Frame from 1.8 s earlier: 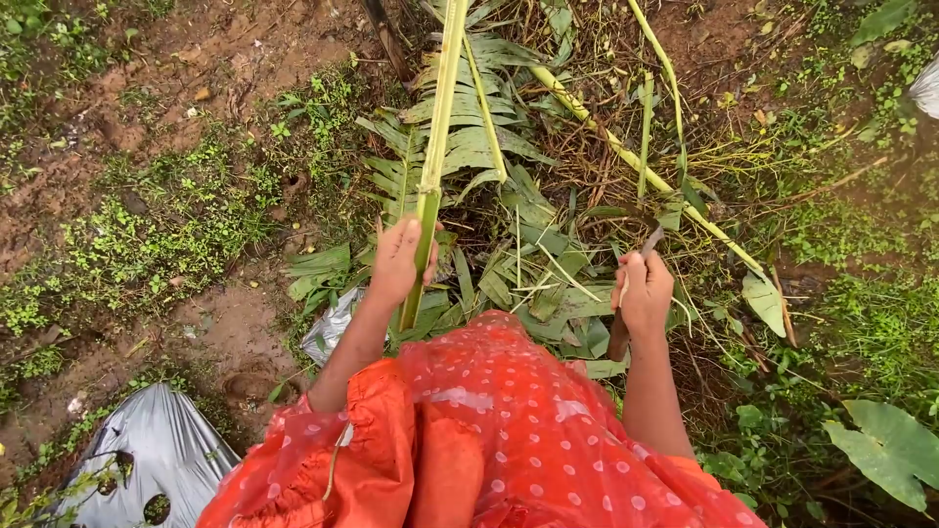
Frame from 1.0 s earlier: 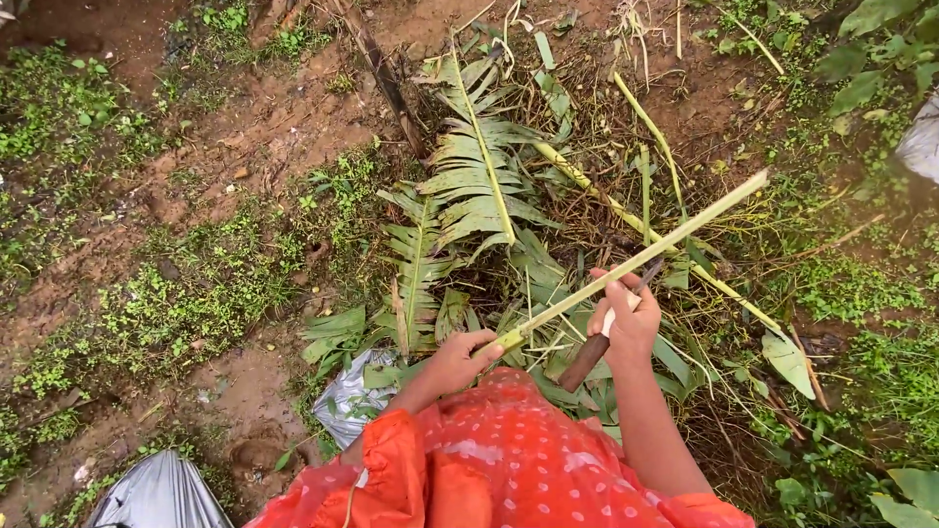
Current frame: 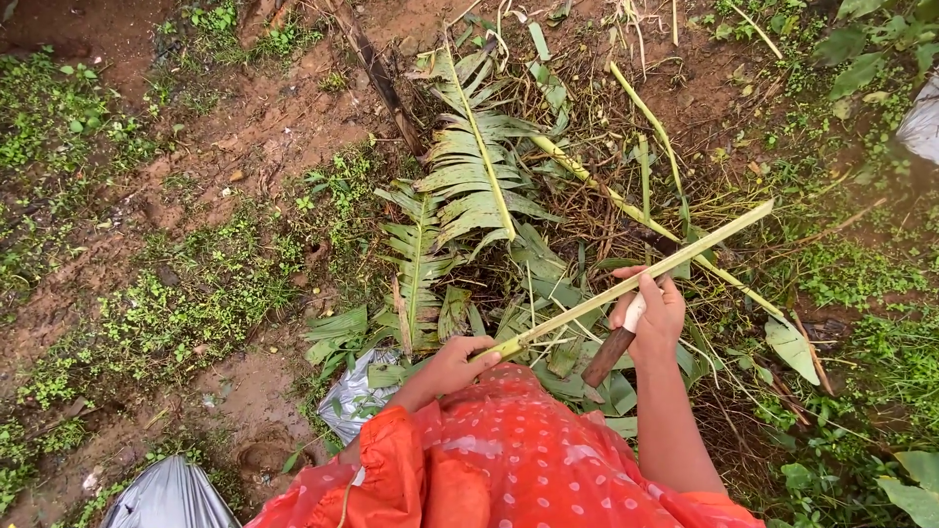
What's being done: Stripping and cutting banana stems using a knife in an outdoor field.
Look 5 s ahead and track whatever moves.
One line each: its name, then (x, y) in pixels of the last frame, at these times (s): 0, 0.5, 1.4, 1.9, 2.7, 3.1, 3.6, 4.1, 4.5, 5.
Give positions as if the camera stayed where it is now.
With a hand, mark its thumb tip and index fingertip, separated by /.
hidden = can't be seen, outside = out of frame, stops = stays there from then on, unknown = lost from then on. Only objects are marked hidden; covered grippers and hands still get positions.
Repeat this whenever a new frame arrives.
pale green banana leaf stalk: (616, 290) (598, 261) (568, 232) (572, 218) (572, 219) (567, 217) (551, 213) (543, 211) (556, 211) (562, 215)
curved knife with wooden handle: (628, 323) (651, 297) (587, 283) (542, 297) (541, 295) (538, 293) stops
left hand: (499, 356)/(503, 356) (476, 345)/(488, 351) (468, 331)/(480, 345) (483, 324)/(492, 339) (483, 321)/(490, 339) (486, 309)/(485, 348) (479, 312)/(491, 332) (491, 327)/(487, 331) (492, 333)/(493, 329) (498, 342)/(496, 330)
right hand: (645, 274)/(637, 275) (675, 269)/(652, 268) (572, 322)/(561, 332) (528, 347)/(526, 347) stops

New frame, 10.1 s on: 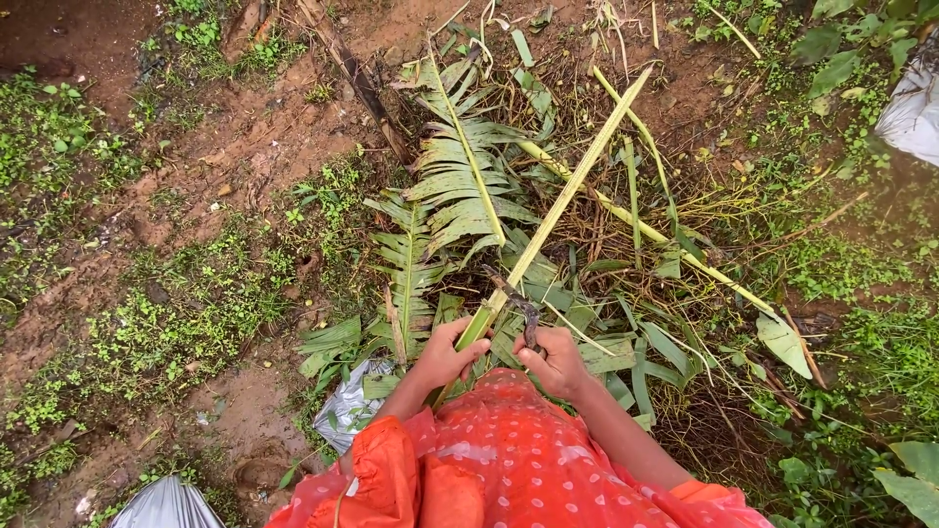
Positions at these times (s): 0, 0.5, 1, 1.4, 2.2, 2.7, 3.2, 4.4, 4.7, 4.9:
pale green banana leaf stalk: (546, 227) (548, 224) (577, 233) (583, 235) (595, 246) (593, 248) (595, 247) (562, 220) (570, 230) (567, 230)
left hand: (488, 343)/(489, 338) (482, 330)/(492, 313) (486, 333)/(499, 329) (488, 327)/(498, 337) (493, 334)/(500, 347) (493, 337)/(499, 351) (494, 338)/(498, 352) (500, 301)/(505, 296) (502, 312)/(507, 298) (503, 314)/(506, 295)
right hand: (518, 350)/(512, 356) (518, 345)/(510, 355) (515, 345)/(512, 355) (525, 342)/(512, 350) (527, 351)/(536, 363) (530, 351)/(538, 365) (531, 352)/(534, 365) (542, 359)/(524, 344) (534, 362)/(512, 347) (537, 363)/(512, 347)

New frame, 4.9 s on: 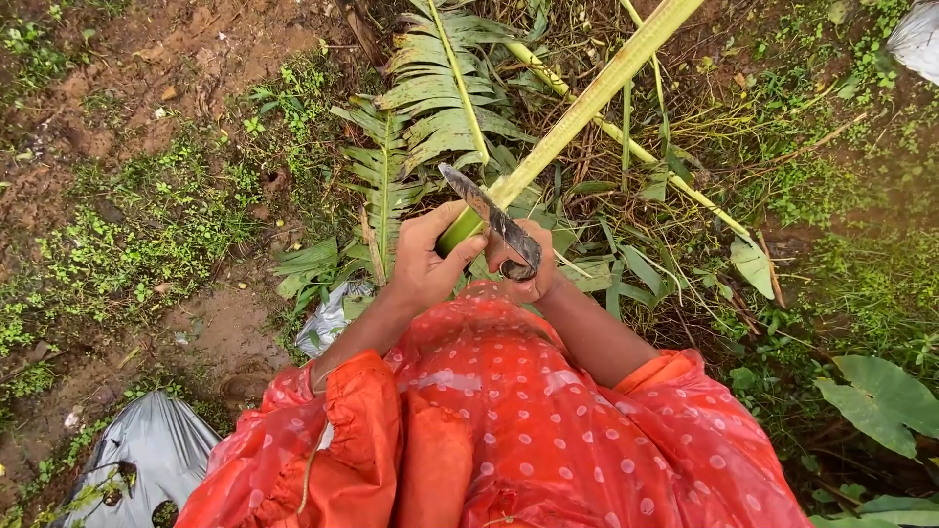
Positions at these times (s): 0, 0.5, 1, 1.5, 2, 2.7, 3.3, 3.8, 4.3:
pale green banana leaf stalk: (559, 136) (515, 140) (518, 144) (550, 91) (570, 87) (570, 86) (543, 88) (525, 92) (533, 97)
curved knife with wooden handle: (497, 221) (484, 213) (480, 215) (480, 206) (471, 200) stops
left hand: (482, 235)/(486, 213) (467, 232)/(470, 209) (470, 238)/(470, 217) (473, 226)/(462, 205) (478, 226)/(459, 197) (477, 229)/(460, 202) (473, 223)/(458, 200) (465, 221)/(454, 199) (472, 229)/(465, 209)
right hand: (517, 287)/(491, 270) (519, 274)/(486, 271) (514, 280)/(485, 275) (511, 264)/(487, 276) (495, 252)/(482, 276) (494, 260)/(476, 272) (494, 261)/(478, 273) (492, 260)/(479, 274) (482, 255)/(475, 272)

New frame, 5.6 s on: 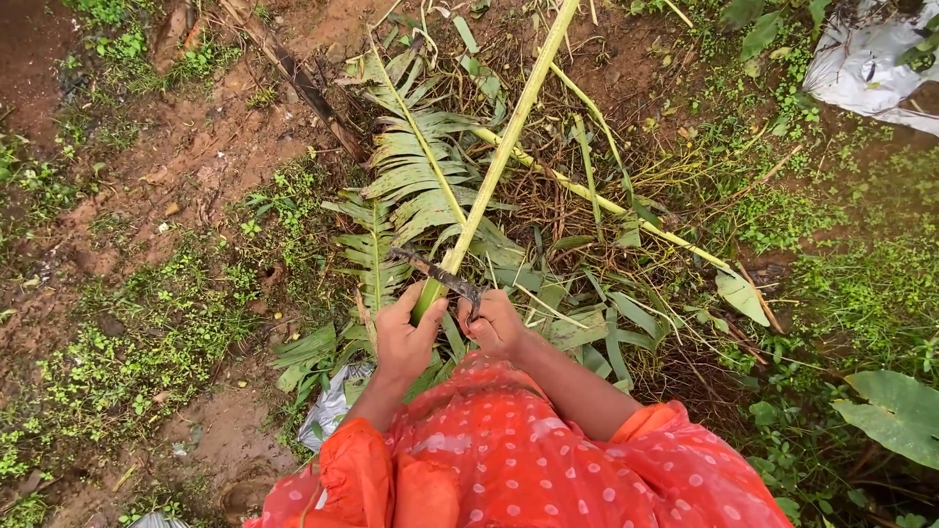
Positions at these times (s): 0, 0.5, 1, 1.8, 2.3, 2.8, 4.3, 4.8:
pale green banana leaf stalk: (490, 183) (494, 202) (504, 196) (474, 242) (481, 240) (490, 201) (513, 212) (513, 225)
curved knife with wooden handle: (445, 277) (445, 288) (451, 288) (445, 291) (444, 294) (444, 296) (494, 333) (497, 333)
left hand: (444, 303)/(440, 290) (440, 308)/(445, 330) (443, 309)/(445, 324) (444, 318)/(441, 304) (440, 319)/(446, 328) (437, 317)/(450, 324) (456, 315)/(448, 306) (460, 323)/(453, 311)
right hand: (468, 319)/(466, 334) (474, 326)/(465, 342) (475, 332)/(468, 343) (475, 339)/(462, 346) (480, 339)/(461, 343) (478, 338)/(465, 343) (492, 272)/(484, 269) (479, 290)/(482, 285)

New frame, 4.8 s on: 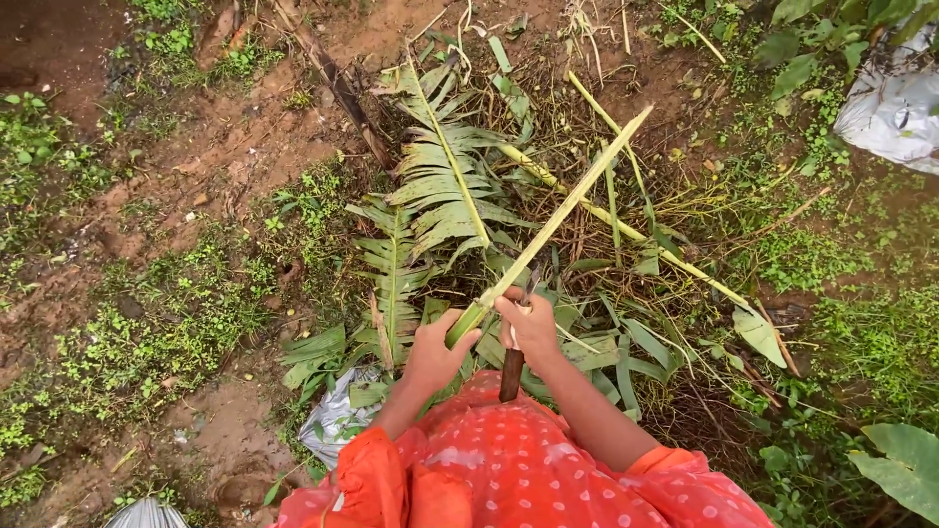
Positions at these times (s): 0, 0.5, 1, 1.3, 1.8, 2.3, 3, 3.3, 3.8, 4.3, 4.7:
pale green banana leaf stalk: (540, 239) (539, 248) (526, 272) (475, 297) (397, 296) (349, 368) (457, 318) (557, 338) (620, 342) (637, 360) (619, 366)
curved knife with wooden handle: (515, 345) (518, 346) (529, 334) (564, 334) (637, 370) (654, 375) (629, 365) (614, 369) (627, 385) (640, 399) (626, 405)
left hand: (480, 331)/(473, 319) (478, 331)/(478, 326) (467, 328)/(476, 334) (444, 325)/(459, 324) (369, 344)/(378, 353) (318, 400)/(327, 411) (448, 373)/(448, 374) (532, 377)/(532, 378) (594, 388)/(578, 366) (601, 399)/(597, 380) (581, 410)/(569, 392)
right hand: (500, 301)/(503, 296) (501, 304)/(508, 300) (511, 302)/(512, 308) (548, 310)/(540, 310) (622, 331)/(619, 335) (638, 337)/(631, 339) (603, 341)/(603, 335) (584, 350)/(577, 345) (596, 362)/(596, 362) (616, 377)/(615, 385) (602, 383)/(603, 390)

